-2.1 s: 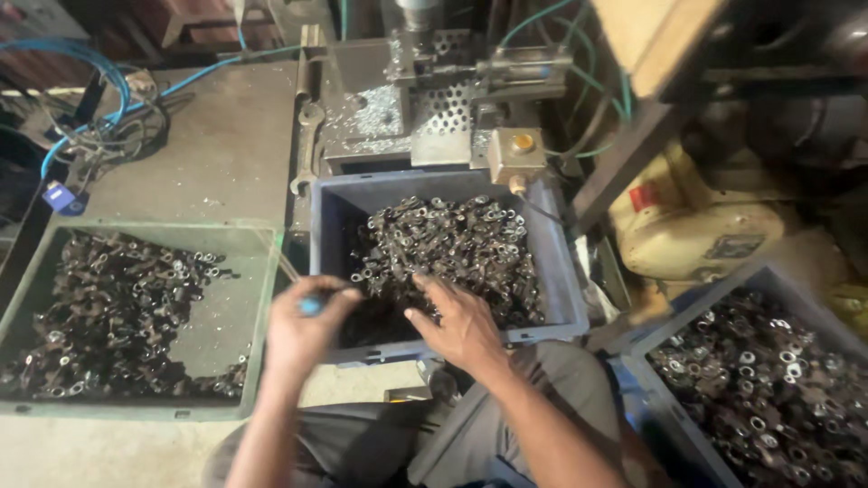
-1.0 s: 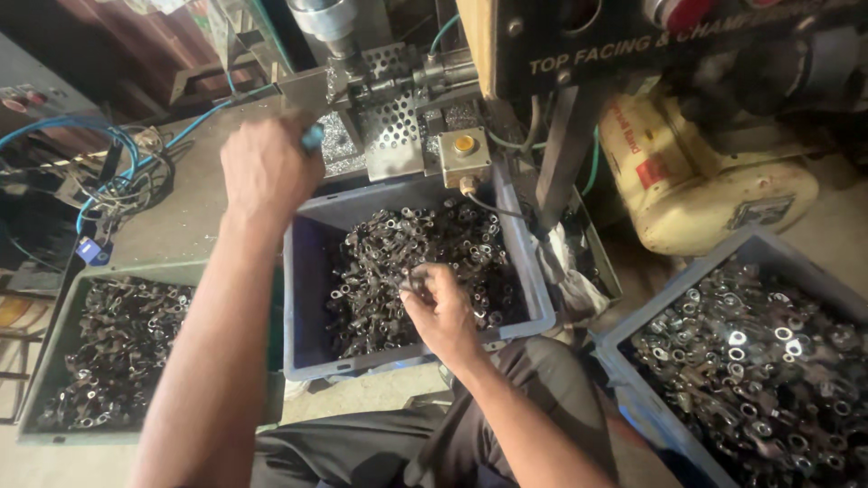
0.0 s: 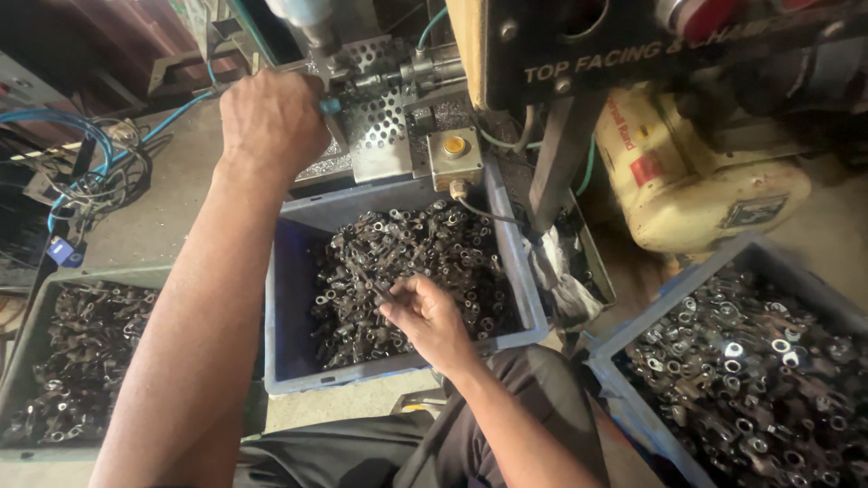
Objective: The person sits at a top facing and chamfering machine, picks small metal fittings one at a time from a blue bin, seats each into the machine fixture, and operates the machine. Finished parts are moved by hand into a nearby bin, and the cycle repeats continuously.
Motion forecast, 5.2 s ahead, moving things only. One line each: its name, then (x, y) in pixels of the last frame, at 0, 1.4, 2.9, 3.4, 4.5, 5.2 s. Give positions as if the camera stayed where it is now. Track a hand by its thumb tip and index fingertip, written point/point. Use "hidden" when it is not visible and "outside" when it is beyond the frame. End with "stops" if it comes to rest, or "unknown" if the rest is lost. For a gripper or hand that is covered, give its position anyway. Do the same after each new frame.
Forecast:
thin metal tool with blue handle: (320, 102) (316, 239) (318, 236) (312, 233) (189, 275) (345, 274)
small metal fitting: (388, 296) (363, 93) (350, 85) stops
left hand: (306, 111)/(308, 111) (311, 251)/(309, 235) (315, 255)/(312, 239) (313, 254)/(308, 232) (211, 312)/(211, 304) (397, 305)/(390, 290)
right hand: (384, 307)/(389, 297) (393, 94)/(399, 93) (379, 119)/(389, 95) (449, 169)/(466, 127) (386, 318)/(393, 288) (397, 321)/(393, 275)

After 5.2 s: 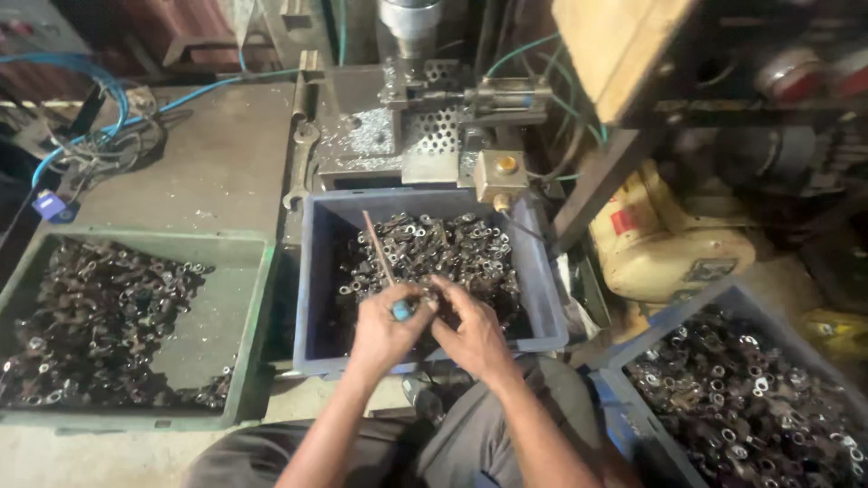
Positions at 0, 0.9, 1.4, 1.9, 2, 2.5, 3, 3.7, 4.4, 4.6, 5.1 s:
thin metal tool with blue handle: (385, 267) (384, 265) (409, 278) (350, 136) (355, 108) (401, 104) (393, 97) (359, 246) (365, 240) stops
small metal fitting: (429, 294) (446, 295) (525, 243) (537, 247) (538, 248) (538, 249) (537, 249) (447, 174) (432, 100) (426, 93) (426, 93)
left hand: (433, 302)/(425, 289) (410, 298)/(372, 248) (415, 292)/(408, 267) (370, 151)/(367, 143) (363, 129)/(368, 118) (384, 106)/(387, 109) (391, 109)/(384, 104) (357, 249)/(356, 238) (364, 245)/(361, 233) (364, 246)/(361, 233) (362, 242)/(358, 226)
right hand: (432, 317)/(434, 273) (438, 307)/(440, 283) (525, 250)/(530, 241) (526, 261)/(531, 256) (526, 265)/(531, 258) (525, 267)/(530, 260) (525, 265)/(530, 259) (465, 179)/(459, 173) (455, 99)/(455, 96) (439, 115)/(446, 100) (506, 166)/(523, 153)

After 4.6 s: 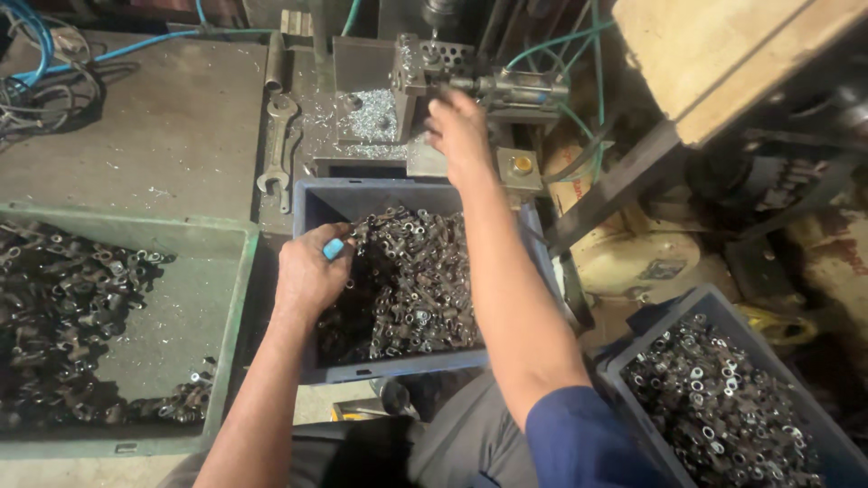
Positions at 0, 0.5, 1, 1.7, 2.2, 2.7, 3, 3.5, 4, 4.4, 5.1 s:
thin metal tool with blue handle: (353, 233) (347, 227) (200, 234) (211, 297) (189, 310) (241, 316) (399, 275) (396, 281) (399, 272) (369, 189) (413, 88)
small metal fitting: hidden hidden hidden hidden hidden (274, 300) (454, 310) (452, 313) (482, 295) (481, 294) (472, 305)
left hand: (351, 242)/(347, 226) (348, 237)/(342, 219) (217, 268)/(227, 249) (205, 344)/(206, 350) (196, 350)/(202, 345) (273, 319)/(253, 305) (442, 308)/(433, 311) (433, 311)/(431, 319) (415, 303)/(400, 257) (398, 195)/(387, 186) (400, 98)/(397, 90)
right hand: (435, 104)/(441, 88) (503, 165)/(519, 153) (474, 291)/(489, 268) (468, 298)/(481, 277) (465, 296)/(476, 275) (463, 302)/(474, 275) (455, 324)/(465, 288) (445, 332)/(451, 309) (472, 301)/(470, 285) (466, 301)/(467, 283) (463, 313)/(461, 305)

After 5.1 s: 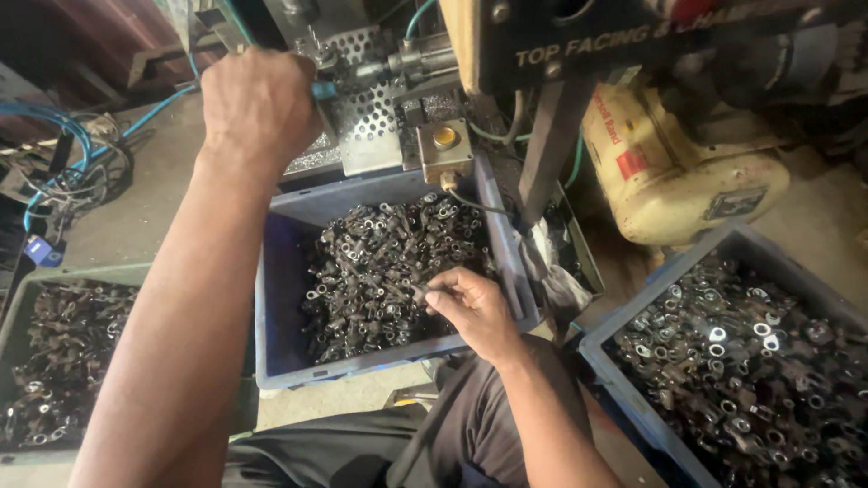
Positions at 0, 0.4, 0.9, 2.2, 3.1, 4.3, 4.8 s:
thin metal tool with blue handle: (315, 87) (257, 171) (318, 255) (318, 246) (234, 338) (344, 248) (361, 249)
small metal fitting: (425, 291) (422, 284) (391, 220) (328, 70) stops
small metal fitting: hidden hidden hidden hidden hidden (389, 280) (415, 283)
left hand: (303, 101)/(299, 94) (295, 185)/(298, 177) (320, 258)/(317, 245) (318, 254)/(316, 238) (227, 365)/(237, 363) (386, 278)/(376, 274) (402, 279)/(397, 274)
right hand: (430, 299)/(428, 292) (438, 289)/(435, 279) (429, 223)/(422, 209) (455, 132)/(470, 110) (433, 271)/(445, 242) (413, 307)/(415, 267) (418, 297)/(420, 273)

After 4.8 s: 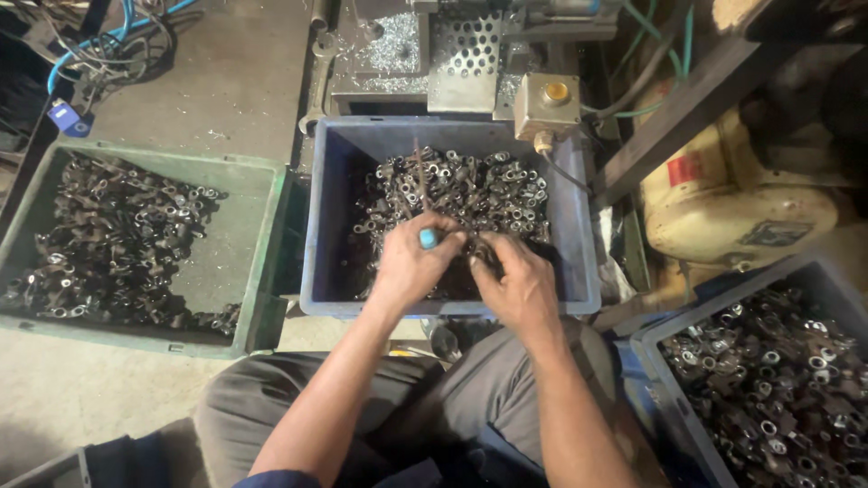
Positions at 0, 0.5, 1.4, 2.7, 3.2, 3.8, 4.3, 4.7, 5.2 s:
thin metal tool with blue handle: (423, 197) (381, 218) (356, 114) (327, 86) (368, 187) (372, 183) (374, 179) (335, 148) (249, 258)
small metal fitting: (473, 244) (514, 237) (505, 225) (496, 231) (479, 145) (475, 3) outside stops
left hand: (460, 236)/(454, 231) (379, 274)/(371, 211) (372, 126)/(375, 105) (359, 114)/(366, 102) (369, 188)/(368, 170) (370, 186)/(369, 169) (370, 187)/(373, 168) (345, 171)/(335, 150) (244, 279)/(245, 284)
right hand: (475, 259)/(483, 235) (508, 242)/(524, 223) (506, 239)/(509, 228) (497, 241)/(497, 230) (503, 156)/(503, 149) (493, 5)/(497, 5) (544, 104)/(569, 72) (528, 147)/(563, 102) (476, 245)/(490, 218)

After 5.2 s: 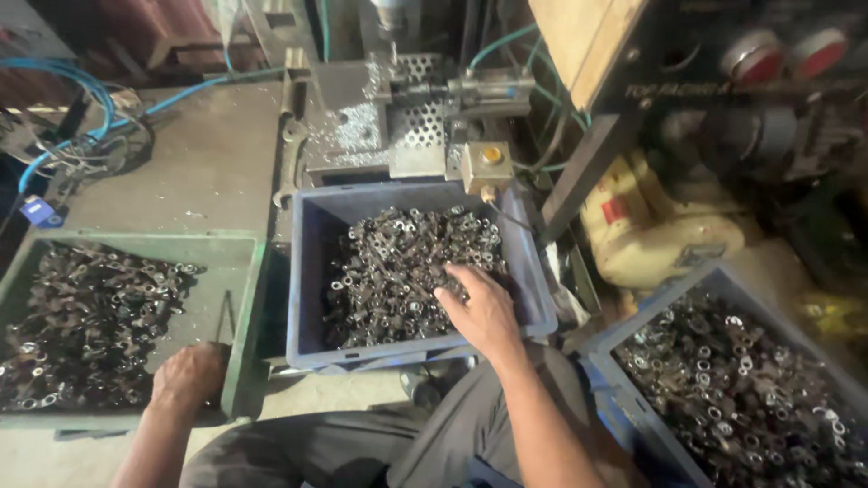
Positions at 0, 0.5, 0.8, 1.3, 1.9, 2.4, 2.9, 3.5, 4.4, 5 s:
thin metal tool with blue handle: (222, 332) (221, 338) (221, 341) (179, 337) (424, 267) (396, 272) (377, 244) (375, 103) (304, 187) (347, 246)
small metal fitting: hidden hidden hidden (216, 356) (444, 293) (449, 294) (467, 265) (442, 279) (445, 275) (425, 159)
left hand: (217, 353)/(218, 360) (217, 375)/(226, 368) (212, 379)/(221, 374) (209, 367)/(205, 358) (439, 316)/(435, 290) (435, 311)/(422, 286) (387, 253)/(382, 218) (365, 104)/(358, 110) (328, 209)/(330, 196) (345, 249)/(342, 235)
right hand: (440, 290)/(450, 265) (439, 295)/(447, 267) (440, 295)/(447, 268) (440, 294)/(447, 265) (444, 306)/(440, 281) (455, 295)/(456, 287) (478, 276)/(478, 271) (458, 288)/(457, 283) (460, 283)/(457, 277) (436, 158)/(432, 153)

